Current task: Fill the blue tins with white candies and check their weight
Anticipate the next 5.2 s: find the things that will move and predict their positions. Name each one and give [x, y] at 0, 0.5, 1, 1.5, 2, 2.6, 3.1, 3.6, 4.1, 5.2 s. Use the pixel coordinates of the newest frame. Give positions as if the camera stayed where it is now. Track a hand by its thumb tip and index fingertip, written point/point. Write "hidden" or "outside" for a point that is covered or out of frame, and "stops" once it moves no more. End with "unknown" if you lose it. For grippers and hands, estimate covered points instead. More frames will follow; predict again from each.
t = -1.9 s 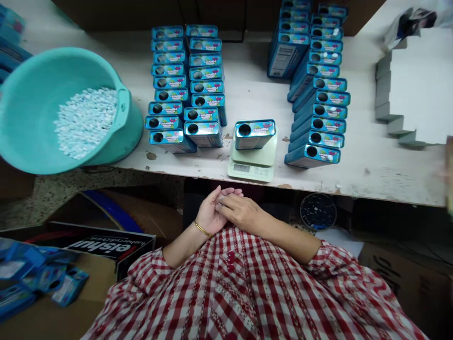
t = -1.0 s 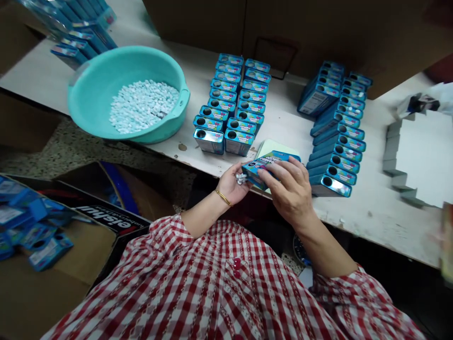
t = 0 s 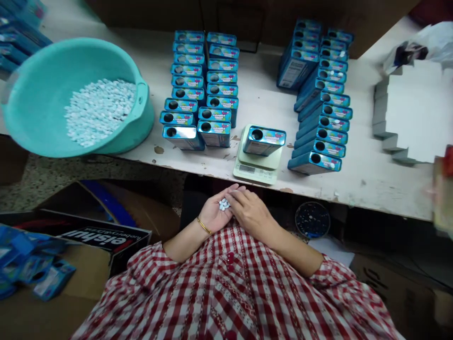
blue tin: [265, 141] [265, 141] [265, 141] [265, 141] [265, 141] [265, 141] [265, 141] [265, 141] [265, 126] [252, 58]
blue tin: [297, 69] [297, 69] [297, 69] [297, 69] [297, 69] [297, 69] [297, 69] [297, 69] [297, 69] [287, 80]
handful of white candies: [224, 204] [228, 207] [229, 198] [226, 197] [222, 200] [223, 199] [224, 194] [213, 199] [212, 199] [205, 197]
left hand: [228, 191]/[237, 185] [230, 193]/[240, 191] [232, 183]/[243, 182] [228, 182]/[238, 180] [222, 186]/[233, 182] [223, 185]/[234, 183] [224, 180]/[234, 179] [217, 189]/[221, 186] [215, 187]/[219, 184] [210, 187]/[213, 184]
right hand: [235, 206]/[226, 197] [232, 209]/[230, 209] [258, 161]/[251, 160] [288, 136]/[280, 131] [292, 147]/[273, 138] [269, 143]/[264, 132] [267, 157]/[265, 134] [266, 149]/[272, 112] [272, 124]/[267, 110] [293, 78]/[289, 80]

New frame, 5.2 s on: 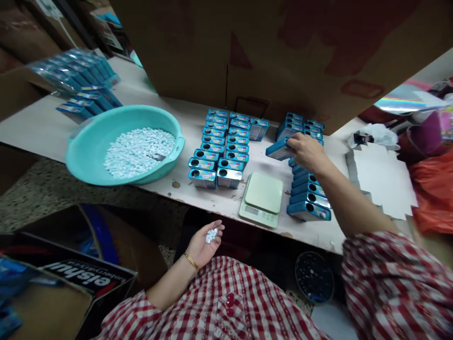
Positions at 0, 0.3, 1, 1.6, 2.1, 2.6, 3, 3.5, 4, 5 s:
blue tin: [282, 148] [266, 188] [271, 189] [271, 189] [262, 193] [255, 196] [258, 196] [265, 196] [265, 199] [272, 189]
handful of white candies: [211, 235] [224, 238] [227, 248] [234, 244] [228, 217] [234, 208] [237, 205] [242, 204] [242, 205] [233, 246]
left hand: [216, 224]/[220, 222] [227, 226]/[233, 225] [231, 232]/[238, 234] [237, 230]/[245, 231] [227, 205]/[236, 204] [238, 196]/[248, 193] [241, 194]/[252, 191] [243, 192]/[251, 188] [243, 192]/[248, 189] [236, 233]/[243, 233]
right hand: [287, 149]/[284, 148] [271, 187]/[268, 186] [235, 250]/[231, 247] [249, 239]/[245, 230] [268, 197]/[267, 185] [248, 220]/[234, 217] [251, 220]/[235, 218] [261, 212]/[246, 206] [271, 202]/[262, 191] [243, 253]/[236, 244]

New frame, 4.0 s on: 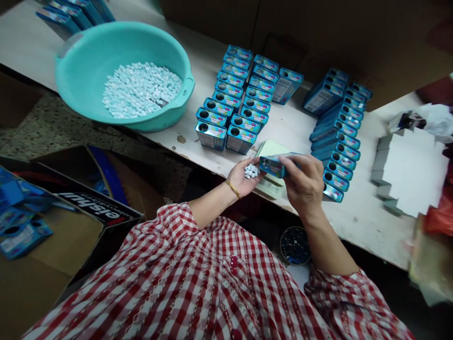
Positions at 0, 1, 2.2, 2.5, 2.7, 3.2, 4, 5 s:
blue tin: [280, 166] [295, 157] stops
handful of white candies: [251, 171] [234, 208] [244, 193] [237, 204] [238, 208] [239, 205] [236, 203] [233, 202]
left hand: [253, 158]/[260, 155] [238, 197]/[246, 198] [246, 182]/[255, 182] [241, 194]/[251, 193] [242, 198]/[251, 198] [243, 195]/[252, 195] [239, 194]/[247, 192] [236, 192]/[245, 191]
right hand: [286, 172]/[280, 157] [243, 215]/[237, 207] [298, 163]/[292, 154] [248, 211]/[243, 202] [250, 214]/[245, 207] [299, 152]/[291, 148] [331, 174]/[332, 166] [304, 164]/[294, 155]

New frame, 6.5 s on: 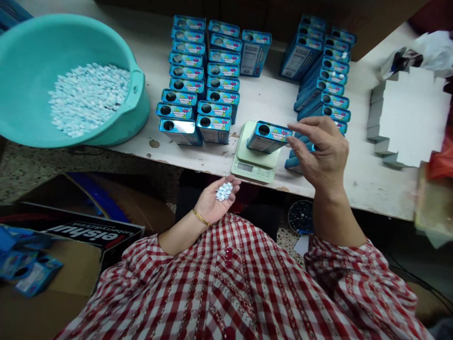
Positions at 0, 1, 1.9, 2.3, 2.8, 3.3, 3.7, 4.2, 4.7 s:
blue tin: [270, 137] [269, 134] [256, 65] stops
blue tin: [301, 58] [301, 58] [295, 50] [293, 54] [265, 137] [269, 139] stops
handful of white candies: [224, 191] [220, 192] [201, 188] [205, 197] [220, 202] [221, 207] [229, 206] [235, 193] [226, 197]
left hand: [226, 180]/[233, 177] [225, 184]/[230, 181] [204, 178]/[208, 174] [208, 186]/[213, 182] [223, 190]/[228, 188] [226, 192]/[236, 190] [230, 194]/[235, 194] [235, 182]/[245, 179] [228, 186]/[237, 184]
right hand: [288, 137]/[283, 125] [271, 143]/[268, 122] [299, 42]/[295, 44] [303, 54]/[297, 51] [269, 128]/[264, 127] [230, 212]/[222, 202] [239, 206]/[234, 202] [260, 169]/[251, 166] [284, 156]/[269, 147]

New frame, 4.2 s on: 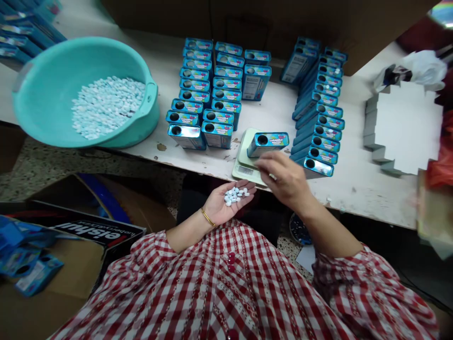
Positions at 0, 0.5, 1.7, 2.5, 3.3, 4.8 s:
blue tin: [268, 144] [268, 144] [265, 116] [255, 99] stops
blue tin: [314, 168] [314, 168] [314, 168] [307, 167] [269, 148] [269, 148]
handful of white candies: [235, 195] [227, 198] [225, 205] [227, 207] [225, 205] [236, 189]
left hand: [235, 184]/[245, 181] [229, 188]/[238, 186] [230, 192]/[234, 195] [231, 195]/[236, 197] [227, 195]/[234, 195] [240, 177]/[249, 169]
right hand: [259, 170]/[250, 168] [279, 158]/[266, 150] [271, 118]/[267, 104] [308, 174]/[307, 170] [291, 166]/[288, 152] [246, 191]/[238, 181]

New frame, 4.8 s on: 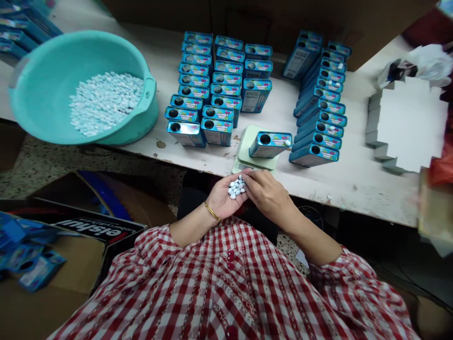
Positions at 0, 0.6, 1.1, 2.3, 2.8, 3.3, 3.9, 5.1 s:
blue tin: [270, 144] [270, 144] [270, 144] [270, 144] [270, 144] [270, 144] [270, 145] [254, 104]
handful of white candies: [236, 187] [247, 167] [229, 178] [236, 199] [234, 193] [221, 199] [222, 198] [215, 194]
left hand: [240, 174]/[249, 167] [248, 154]/[259, 146] [231, 167]/[240, 161] [240, 188]/[249, 185] [237, 181]/[247, 179] [224, 189]/[232, 184] [224, 188]/[232, 182] [219, 184]/[224, 178]
right hand: [246, 189]/[239, 179] [265, 155]/[261, 153] [291, 147]/[286, 144] [246, 201]/[242, 198] [271, 141]/[265, 139] [300, 152]/[300, 135] [276, 152]/[280, 127] [291, 122]/[289, 115]

